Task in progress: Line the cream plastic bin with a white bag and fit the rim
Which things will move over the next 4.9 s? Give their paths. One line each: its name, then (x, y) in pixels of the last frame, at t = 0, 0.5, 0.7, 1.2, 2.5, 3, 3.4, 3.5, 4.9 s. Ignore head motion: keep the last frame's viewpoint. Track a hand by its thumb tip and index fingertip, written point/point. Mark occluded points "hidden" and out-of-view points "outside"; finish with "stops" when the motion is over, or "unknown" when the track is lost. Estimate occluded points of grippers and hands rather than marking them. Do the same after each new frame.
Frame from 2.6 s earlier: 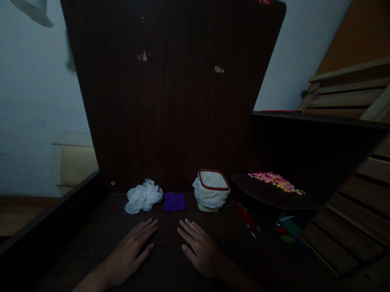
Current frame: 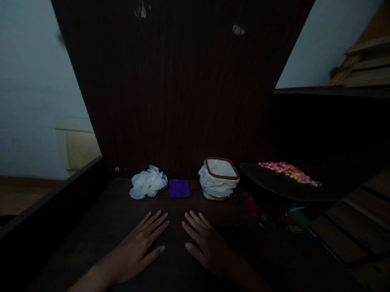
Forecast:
cream plastic bin: (217, 189) (217, 189) (217, 189) (217, 189) (214, 188) (174, 227) (166, 234) (166, 234) hidden
brown plastic bin rim: (222, 168) (222, 168) (222, 168) (222, 168) (219, 168) (179, 205) (167, 224) stops
white bin liner with paper scraps: (218, 182) (218, 182) (218, 182) (218, 182) (210, 182) (170, 218) (165, 226) (165, 226) hidden
left hand: (162, 250)/(173, 223) (162, 249)/(173, 223) (162, 249)/(173, 223) (163, 248)/(172, 223) (160, 247)/(169, 216) (163, 262)/(148, 204) (163, 270)/(158, 262) unknown
right hand: (186, 248)/(180, 225) (186, 248)/(180, 225) (186, 248)/(180, 225) (194, 221)/(186, 207) (218, 185)/(212, 184) (180, 246)/(171, 240) (151, 265)/(155, 266) (152, 265)/(154, 265) (145, 265)/(164, 258)

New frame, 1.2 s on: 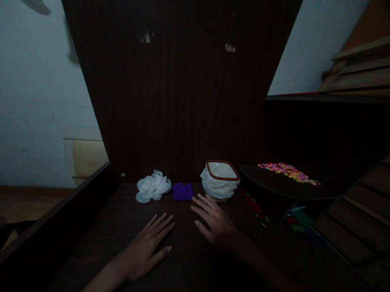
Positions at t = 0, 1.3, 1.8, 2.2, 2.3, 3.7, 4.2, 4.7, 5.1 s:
cream plastic bin: (219, 192) (216, 190) (180, 228) (172, 235) (172, 234) hidden hidden (169, 240) (169, 242)
brown plastic bin rim: (222, 170) (220, 170) (184, 206) (174, 223) (173, 223) (174, 222) (175, 214) (175, 214) (175, 210)
white bin liner with paper scraps: (219, 184) (212, 184) (176, 219) (172, 226) (172, 225) hidden hidden (160, 231) (160, 243)
left hand: (169, 249)/(177, 225) (167, 248)/(174, 217) (171, 260)/(154, 207) (171, 268)/(166, 262) unknown
right hand: (198, 222)/(190, 208) (220, 187)/(214, 186) (187, 243)/(178, 238) (161, 261)/(164, 262) (161, 261)/(163, 261) (156, 260)/(172, 254) (155, 239)/(176, 241) (157, 240)/(175, 247) (161, 232)/(172, 240)

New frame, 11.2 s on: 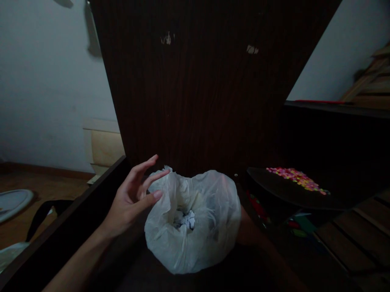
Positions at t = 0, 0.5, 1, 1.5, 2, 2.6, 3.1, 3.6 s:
white bin liner with paper scraps: (191, 222) (184, 198) (185, 203) (182, 207) (184, 196) (191, 194) (189, 187) (193, 190)
left hand: (161, 190)/(156, 163) (134, 172)/(128, 165) (155, 171)/(155, 174) (150, 177)/(145, 189) (159, 176)/(157, 162) (179, 162)/(175, 152) (199, 194)/(196, 180) (190, 190)/(191, 194)

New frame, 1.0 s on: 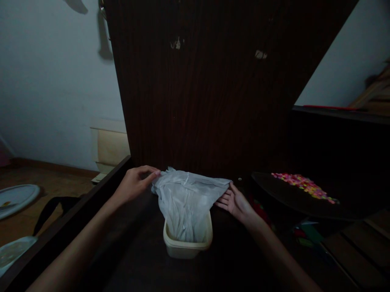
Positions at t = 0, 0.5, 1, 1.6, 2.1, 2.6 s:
white bin liner with paper scraps: (188, 205) (186, 209) (189, 198) (196, 197) (194, 190) (198, 193)
left hand: (161, 172)/(160, 175) (155, 178)/(150, 190) (165, 177)/(163, 163) (186, 164)/(181, 154) (204, 197)/(201, 183) (195, 193)/(196, 197)
right hand: (225, 183)/(217, 187) (215, 191)/(211, 211) (208, 181)/(202, 179) (199, 170)/(198, 166) (200, 165)/(195, 165) unknown

